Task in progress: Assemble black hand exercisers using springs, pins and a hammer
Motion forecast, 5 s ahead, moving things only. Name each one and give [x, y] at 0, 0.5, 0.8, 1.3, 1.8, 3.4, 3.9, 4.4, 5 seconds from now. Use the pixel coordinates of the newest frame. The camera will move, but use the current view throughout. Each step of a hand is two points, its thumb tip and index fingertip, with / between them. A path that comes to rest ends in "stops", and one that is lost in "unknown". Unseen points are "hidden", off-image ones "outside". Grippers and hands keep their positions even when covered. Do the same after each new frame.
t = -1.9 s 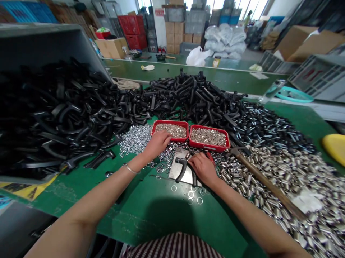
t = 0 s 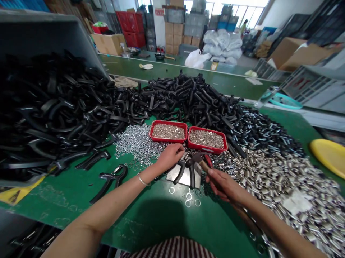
wooden-handled hammer: [222, 185] [224, 192] [224, 191] [223, 187] [217, 164] [256, 175] [265, 179] stops
black plastic exerciser handle: hidden hidden hidden hidden hidden [93, 159] [92, 147] [147, 159] [137, 147]
steel coil spring: hidden hidden hidden hidden hidden hidden [223, 178] [207, 167] [186, 153]
left hand: [184, 152]/[184, 153] [189, 152]/[189, 153] [189, 152]/[189, 153] [190, 156]/[190, 153] [187, 166]/[183, 160] [95, 167]/[93, 165] [101, 151]/[96, 148] [143, 156]/[147, 155] [135, 146]/[140, 145]
right hand: [208, 170]/[207, 181] [221, 171]/[214, 178] [220, 171]/[213, 178] [217, 170]/[212, 177] [205, 157]/[206, 165] [245, 169]/[245, 166] [223, 182]/[222, 182] unknown

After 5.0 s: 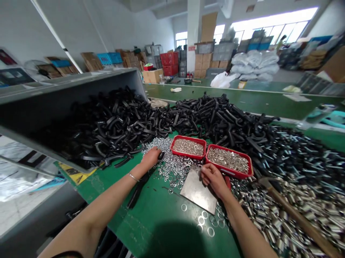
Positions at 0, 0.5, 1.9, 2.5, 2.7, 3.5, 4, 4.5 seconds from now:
black plastic exerciser handle: [158, 157] [184, 167] [187, 175] [187, 178] [187, 179] [182, 176] [180, 175] [182, 180]
steel coil spring: [202, 171] [204, 173] [199, 177] [201, 177] [201, 178] [202, 177] [203, 184] [203, 189]
left hand: [157, 156]/[161, 155] [195, 169]/[194, 167] [198, 177]/[199, 175] [201, 178]/[201, 173] [199, 179]/[201, 177] [196, 175]/[196, 175] [194, 173]/[194, 174] [196, 181]/[194, 178]
right hand: [204, 167]/[205, 170] [206, 170]/[205, 170] [204, 173]/[201, 174] [207, 173]/[202, 172] [207, 174]/[203, 175] [207, 175]/[204, 175] [205, 179]/[203, 180] [206, 188]/[207, 192]

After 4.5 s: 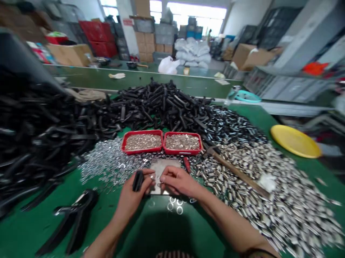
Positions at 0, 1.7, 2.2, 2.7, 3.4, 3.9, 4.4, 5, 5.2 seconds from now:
black plastic exerciser handle: [138, 181] hidden hidden hidden [109, 165] [106, 160] [115, 157] [152, 176] [152, 178]
steel coil spring: [161, 180] [265, 190] hidden hidden hidden hidden hidden hidden hidden
steel coil spring: hidden hidden hidden [226, 163] [160, 192] [163, 185] [162, 187] [165, 178] [163, 178]
right hand: [164, 178]/[166, 181] [264, 183]/[264, 187] [286, 155]/[291, 161] [229, 165]/[229, 167] [163, 188]/[165, 185] [167, 180]/[167, 185] [166, 182]/[168, 184] [169, 174]/[170, 174] [167, 174]/[168, 175]

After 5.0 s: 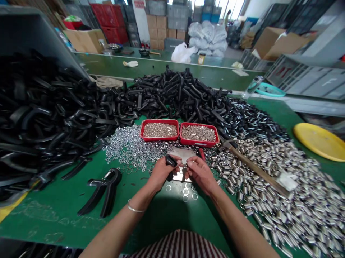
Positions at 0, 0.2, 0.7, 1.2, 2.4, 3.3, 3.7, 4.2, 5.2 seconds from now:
black plastic exerciser handle: [171, 163] [171, 165] [172, 168] [177, 158] [179, 160] [180, 160] [177, 164] [176, 158] [179, 161]
steel coil spring: [185, 166] [182, 166] [185, 166] [189, 158] [174, 149] [176, 150] [171, 147] [171, 143] [178, 148]
adjusting screw with black knob: hidden hidden hidden hidden hidden hidden hidden [259, 139] [189, 156]
left hand: [181, 162]/[180, 159] [180, 164]/[179, 162] [181, 170]/[180, 165] [181, 162]/[179, 153] [183, 148]/[182, 153] [180, 151]/[181, 152] [177, 148]/[178, 152] [178, 144]/[177, 147] [183, 149]/[185, 153]
right hand: [189, 163]/[189, 162] [187, 163]/[187, 163] [189, 163]/[187, 164] [193, 157]/[194, 154] [204, 165]/[202, 166] [183, 161]/[185, 160] [199, 159]/[196, 151] [260, 141]/[262, 141] [189, 159]/[191, 159]

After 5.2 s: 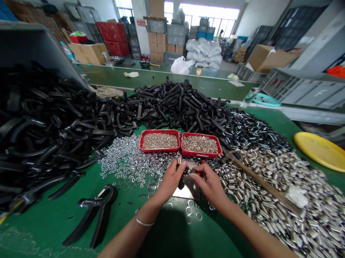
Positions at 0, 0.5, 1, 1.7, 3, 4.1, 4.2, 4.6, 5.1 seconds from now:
black plastic exerciser handle: [182, 176] [181, 178] [180, 177] [185, 183] [187, 185] [180, 182] stops
steel coil spring: [180, 162] [180, 165] [173, 166] [178, 172] [179, 173] [192, 174] stops
adjusting screw with black knob: [192, 171] [190, 177] [184, 178] [187, 181] [186, 182] [187, 185] stops
left hand: [186, 163]/[187, 167] [185, 166]/[184, 170] [179, 169]/[180, 173] [186, 173]/[185, 177] [184, 171]/[183, 174] [197, 162]/[194, 161] [197, 150]/[196, 150] [193, 144]/[194, 146] [186, 146]/[186, 145]
right hand: [192, 174]/[194, 174] [191, 172]/[189, 189] [186, 183]/[188, 188] [193, 184]/[192, 195] [192, 183]/[192, 184] [226, 185]/[221, 184] [241, 177]/[234, 176] [250, 173]/[248, 171] [248, 173]/[250, 173]

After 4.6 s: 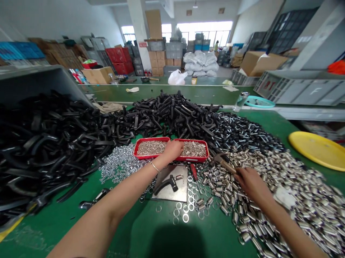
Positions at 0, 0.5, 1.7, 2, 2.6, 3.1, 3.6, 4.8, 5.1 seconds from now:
wooden-handled hammer: [245, 181] [238, 181] [206, 197] [196, 192] [208, 190] stops
black plastic exerciser handle: [166, 183] [166, 183] [169, 185] [168, 186] [168, 179] [176, 179] [176, 179] [177, 190] [174, 197]
curved black plastic handle: hidden hidden hidden hidden hidden hidden [154, 122] [169, 168] [169, 175]
steel coil spring: [179, 177] [179, 177] hidden hidden [178, 165] [180, 161] [181, 162] [178, 165] [179, 173]
left hand: [181, 149]/[182, 151] [172, 151]/[173, 150] [173, 181]/[172, 177] [176, 191]/[169, 169] [173, 183]/[168, 166] [157, 132]/[158, 131] [153, 122]/[155, 123] [170, 168]/[173, 171] [170, 179]/[169, 174]
right hand: [235, 174]/[235, 173] [228, 174]/[230, 174] [199, 192]/[196, 186] [196, 191]/[187, 178] [174, 168]/[170, 172] [179, 160]/[176, 165] [180, 161]/[177, 166] [178, 168]/[178, 171] [174, 177]/[173, 181]

